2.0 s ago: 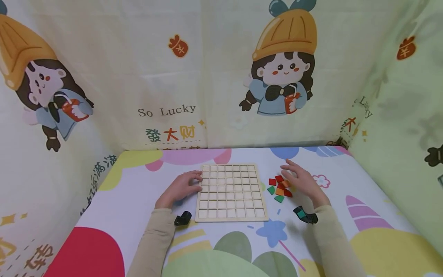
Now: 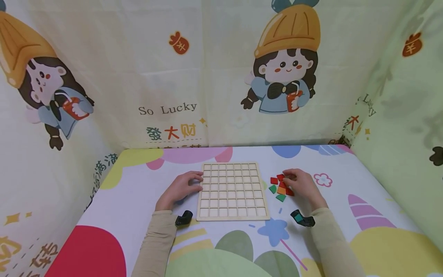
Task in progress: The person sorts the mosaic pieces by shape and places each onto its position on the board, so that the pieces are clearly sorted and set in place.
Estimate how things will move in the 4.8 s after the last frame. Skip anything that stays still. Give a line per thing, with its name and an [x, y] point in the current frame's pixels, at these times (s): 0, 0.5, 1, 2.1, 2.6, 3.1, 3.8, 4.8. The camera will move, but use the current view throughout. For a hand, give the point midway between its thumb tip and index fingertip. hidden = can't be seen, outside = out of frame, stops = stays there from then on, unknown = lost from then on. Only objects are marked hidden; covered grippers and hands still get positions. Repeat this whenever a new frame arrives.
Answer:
red square mosaic tile: [280, 177] [280, 177] [280, 175] [268, 173] [246, 176] [236, 173] [229, 172] [222, 179]
right hand: [285, 177] [280, 177] [281, 176] [267, 175] [245, 179] [233, 176] [226, 175] [221, 180]

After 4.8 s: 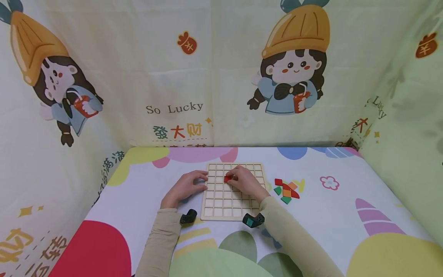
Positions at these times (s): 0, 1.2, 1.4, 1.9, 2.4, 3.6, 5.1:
right hand: [226, 180] [226, 180] [226, 181] [228, 179] [257, 180] [294, 186] [297, 187]

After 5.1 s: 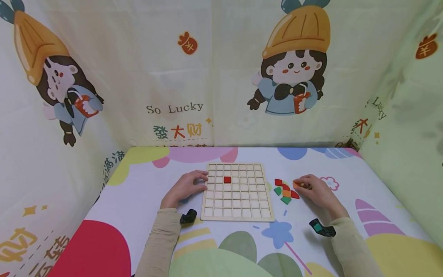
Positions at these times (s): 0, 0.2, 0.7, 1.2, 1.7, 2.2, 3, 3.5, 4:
light orange square mosaic tile: [296, 185] [296, 184] [295, 181] [288, 180] [277, 179] [261, 180] [250, 180] [243, 180] [237, 179]
right hand: [297, 188] [297, 186] [296, 182] [288, 181] [277, 182] [260, 181] [250, 181] [242, 180] [236, 180]

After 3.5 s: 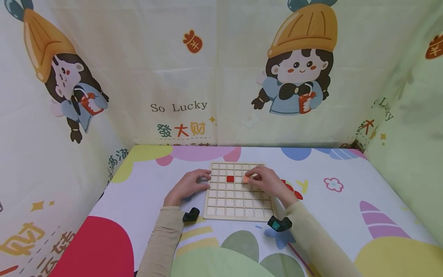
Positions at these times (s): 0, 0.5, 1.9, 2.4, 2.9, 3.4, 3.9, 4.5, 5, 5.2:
right hand: [245, 180] [239, 179] [237, 181] [237, 180] [250, 178] [279, 182] [293, 190] [295, 196] stops

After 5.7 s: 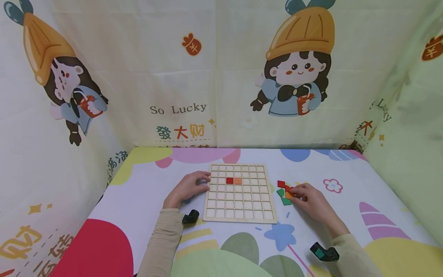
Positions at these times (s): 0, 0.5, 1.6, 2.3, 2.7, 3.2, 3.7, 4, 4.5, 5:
orange square mosaic tile: [289, 195] [290, 196] [290, 193] [287, 191] [287, 187] [281, 183] [271, 179] [265, 177] [262, 177] [260, 177]
right hand: [291, 198] [291, 199] [290, 196] [288, 193] [288, 189] [282, 185] [272, 182] [266, 179] [262, 178] [261, 179]

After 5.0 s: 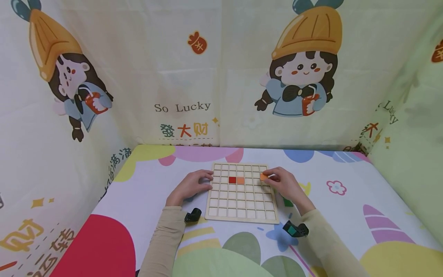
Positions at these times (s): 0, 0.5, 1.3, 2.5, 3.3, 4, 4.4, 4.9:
orange square mosaic tile: [263, 177] [258, 178] [251, 180] stops
right hand: [264, 179] [258, 180] [250, 181] [248, 182] [248, 182] [249, 182] [254, 181] [268, 181]

